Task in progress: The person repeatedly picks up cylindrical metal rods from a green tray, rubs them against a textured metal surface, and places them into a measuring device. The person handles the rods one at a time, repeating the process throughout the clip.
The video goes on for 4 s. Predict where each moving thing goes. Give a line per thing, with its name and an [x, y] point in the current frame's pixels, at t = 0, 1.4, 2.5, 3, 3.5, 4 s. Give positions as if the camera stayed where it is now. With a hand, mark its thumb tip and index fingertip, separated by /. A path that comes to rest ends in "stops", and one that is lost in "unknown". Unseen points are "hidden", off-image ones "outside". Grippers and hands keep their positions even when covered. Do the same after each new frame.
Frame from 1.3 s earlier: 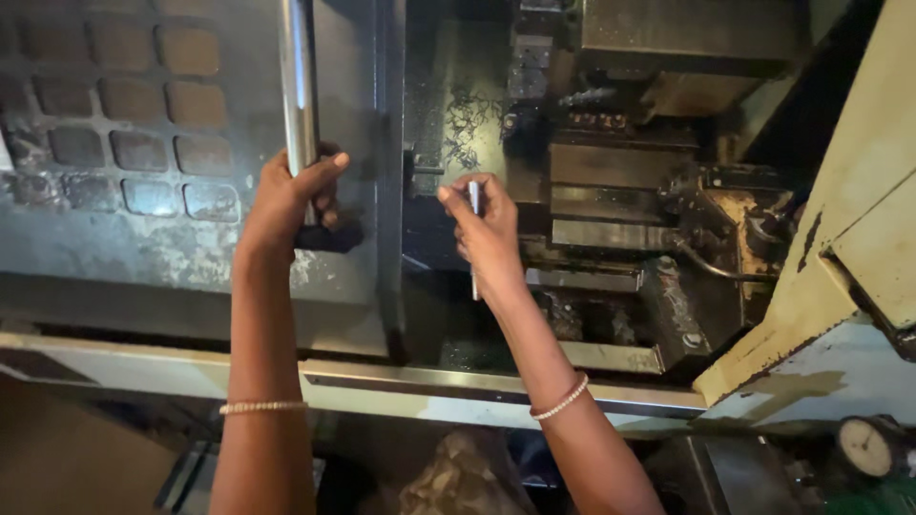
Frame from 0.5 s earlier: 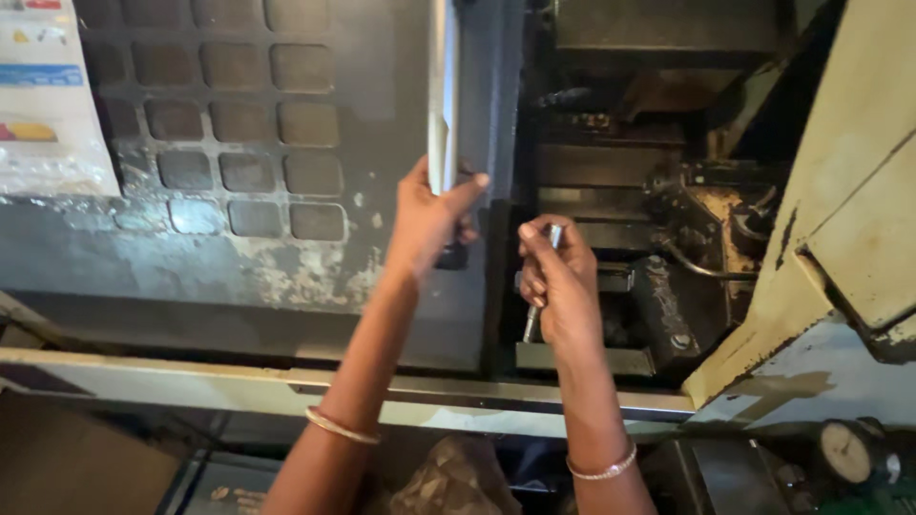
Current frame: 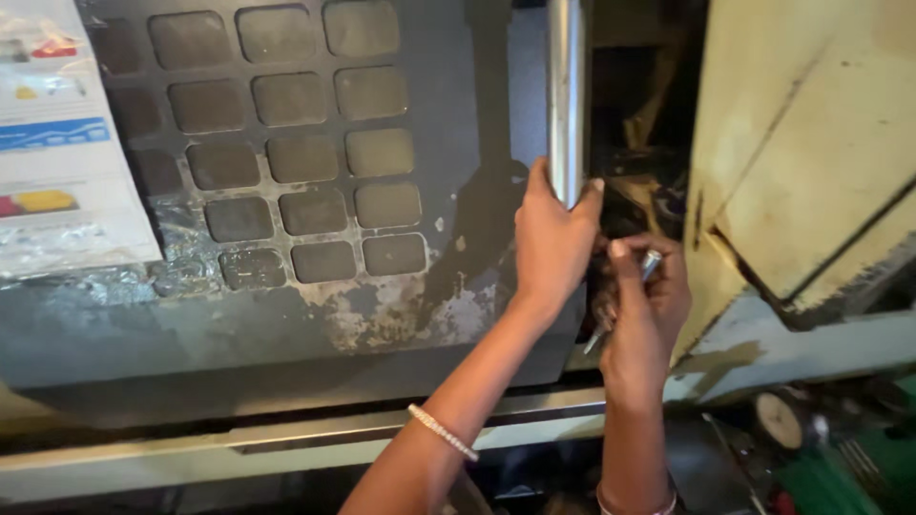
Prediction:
grey sliding machine door with handle: [358, 212] [453, 216] [498, 220] [489, 215] stops
cylindrical steel rod: [624, 300] [893, 326] [890, 312] [851, 331] [836, 323] [841, 322]
left hand: [596, 180]/[571, 173] [687, 172]/[640, 152] [665, 182]/[631, 163] [654, 192]/[623, 160] [649, 196]/[625, 174] [661, 194]/[633, 179]
right hand: [619, 246]/[631, 248] [884, 301]/[889, 271] [859, 295]/[851, 274] [830, 284]/[854, 284] [816, 280]/[836, 281] [819, 279]/[840, 279]

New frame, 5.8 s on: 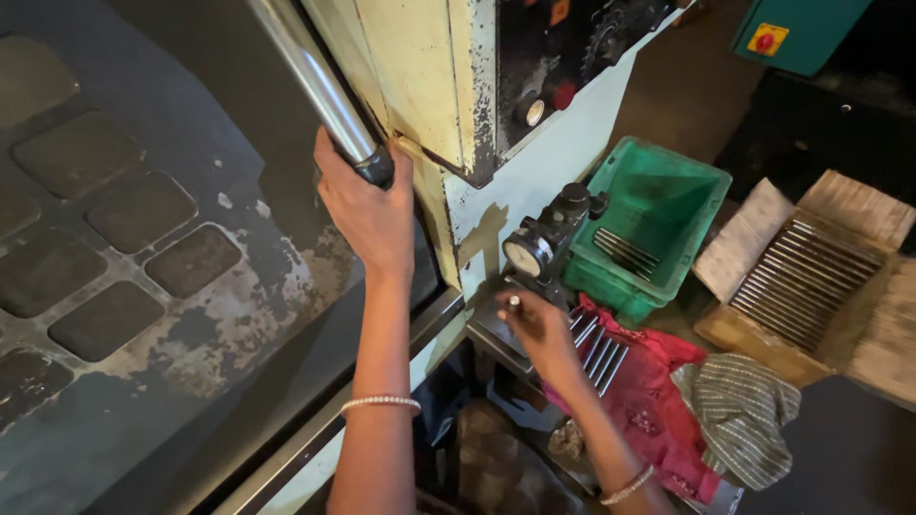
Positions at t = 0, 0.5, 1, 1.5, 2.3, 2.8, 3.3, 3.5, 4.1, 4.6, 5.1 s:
grey sliding machine door with handle: [126, 229] [113, 230] [110, 232] [108, 232] [108, 231] [104, 238] [100, 238] [104, 235] [97, 258] stops
cylindrical steel rod: [515, 306] [526, 319] [525, 308] [529, 295] [530, 292] [530, 293] [545, 300] [554, 298] [488, 355] [515, 331] [482, 336]
flat metal snap gauge plates: hidden hidden hidden hidden hidden hidden hidden hidden [473, 339] [475, 331] [446, 361]
left hand: [399, 145]/[327, 124] [404, 145]/[331, 120] [405, 144]/[330, 118] [408, 145]/[333, 121] [408, 146]/[333, 121] [405, 146]/[332, 121] [407, 149]/[333, 124] [406, 150]/[334, 124] [405, 302]/[379, 283] [382, 361]/[406, 363] [427, 360]/[443, 364]
right hand: [500, 318]/[498, 301] [513, 338]/[515, 328] [517, 329]/[517, 322] [520, 316]/[520, 304] [521, 310]/[521, 299] [520, 311]/[520, 302] [537, 301]/[556, 292] [548, 296]/[556, 289] [488, 359]/[493, 333] [485, 343]/[481, 334] [486, 349]/[485, 334]

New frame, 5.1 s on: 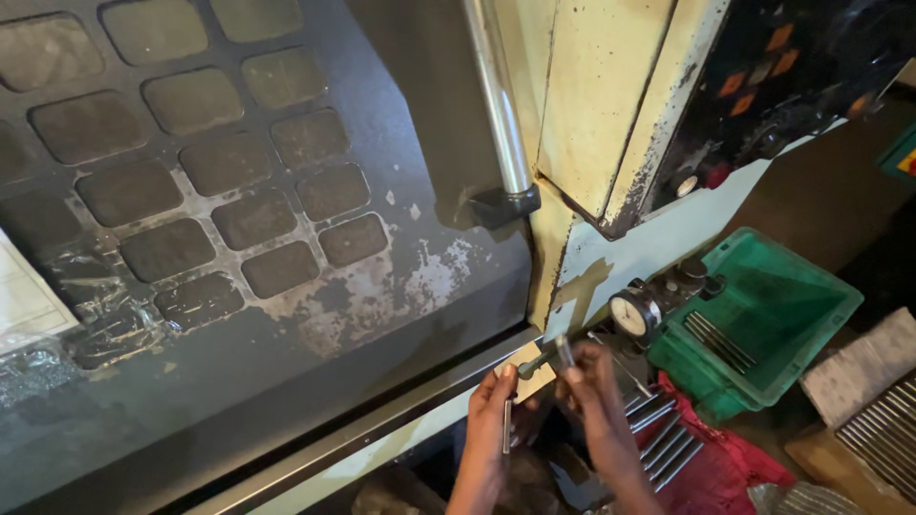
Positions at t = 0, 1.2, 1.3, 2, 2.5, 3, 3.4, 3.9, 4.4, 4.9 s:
cylindrical steel rod: [568, 360] [547, 376] [545, 376] [541, 384] [535, 387] [556, 382] [514, 409] [540, 359] [499, 393] [502, 405]
flat metal snap gauge plates: [527, 375] [516, 399] [514, 397] [507, 400] [506, 397] [494, 363] [499, 353] [510, 362] [507, 362] [526, 367]
left hand: [508, 369]/[522, 378] [511, 378]/[517, 390] [509, 376]/[514, 390] [503, 378]/[509, 391] [496, 369]/[502, 387] [474, 351]/[487, 364] [478, 348]/[494, 351] [486, 342]/[506, 355] [486, 342]/[503, 352] [516, 340]/[528, 355]
right hand: [571, 373]/[570, 359] [569, 400]/[557, 379] [571, 404]/[557, 382] [564, 412]/[549, 390] [548, 408]/[536, 389] [534, 402]/[540, 391] [515, 406]/[511, 380] [538, 378]/[532, 368] [526, 403]/[522, 390] [529, 412]/[514, 408]

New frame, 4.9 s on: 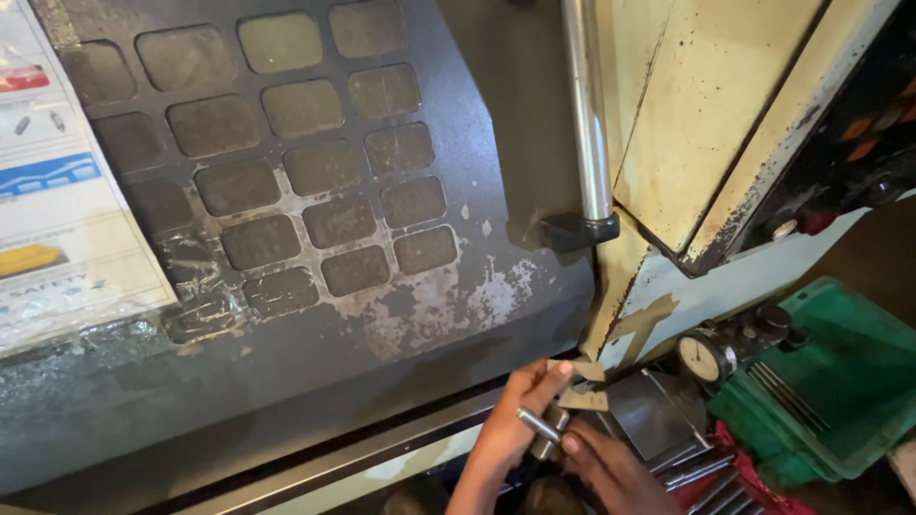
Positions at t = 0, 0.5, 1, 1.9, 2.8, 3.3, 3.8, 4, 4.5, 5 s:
cylindrical steel rod: [544, 429] [554, 444] [564, 471] [594, 381] [650, 379] [657, 381] [703, 392] [732, 380] [708, 372] [714, 370]
flat metal snap gauge plates: [572, 393] [573, 389] [556, 385] [550, 392] [603, 399] hidden hidden hidden hidden hidden
left hand: [565, 364]/[575, 381] [564, 367]/[569, 381] [541, 368]/[549, 377] [528, 374]/[551, 392] [579, 411]/[586, 416] [608, 442]/[614, 444] [626, 440]/[630, 440] [629, 442]/[632, 442] [650, 463]/[651, 464] [623, 494]/[630, 464]
right hand: [572, 440]/[556, 434] [539, 466]/[537, 446] [534, 465]/[562, 477] [569, 407]/[588, 374] [615, 402]/[622, 406] [646, 402]/[654, 382] [670, 416]/[674, 402] [693, 408]/[697, 398] [693, 380]/[687, 391] [685, 362]/[684, 381]

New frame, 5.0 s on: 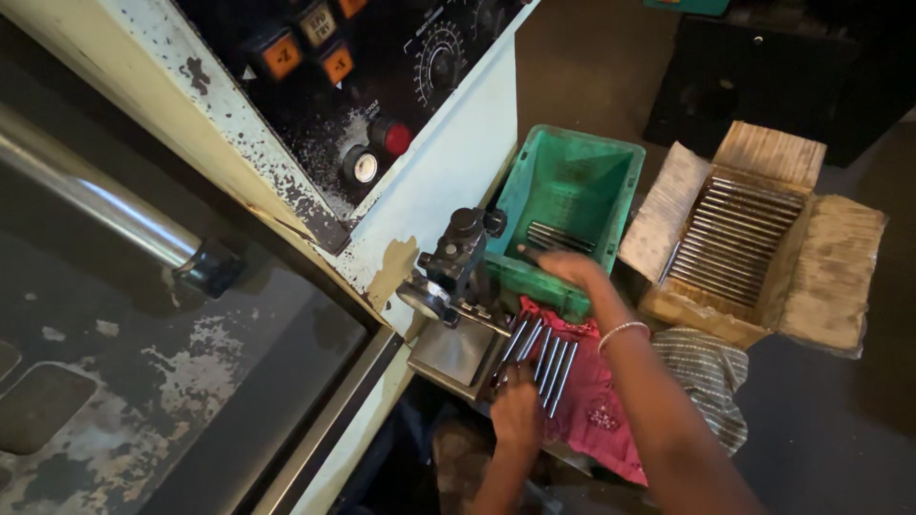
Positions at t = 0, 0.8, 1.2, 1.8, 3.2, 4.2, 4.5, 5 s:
cylindrical steel rod: [527, 351] [539, 380] [479, 389] [176, 342] outside outside outside outside
left hand: [528, 393]/[522, 364] [531, 395]/[531, 392] [408, 407]/[403, 383] outside outside outside outside outside
right hand: [524, 245]/[536, 257] [558, 364]/[546, 377] [469, 393]/[447, 387] [112, 346]/[71, 326] outside outside outside outside

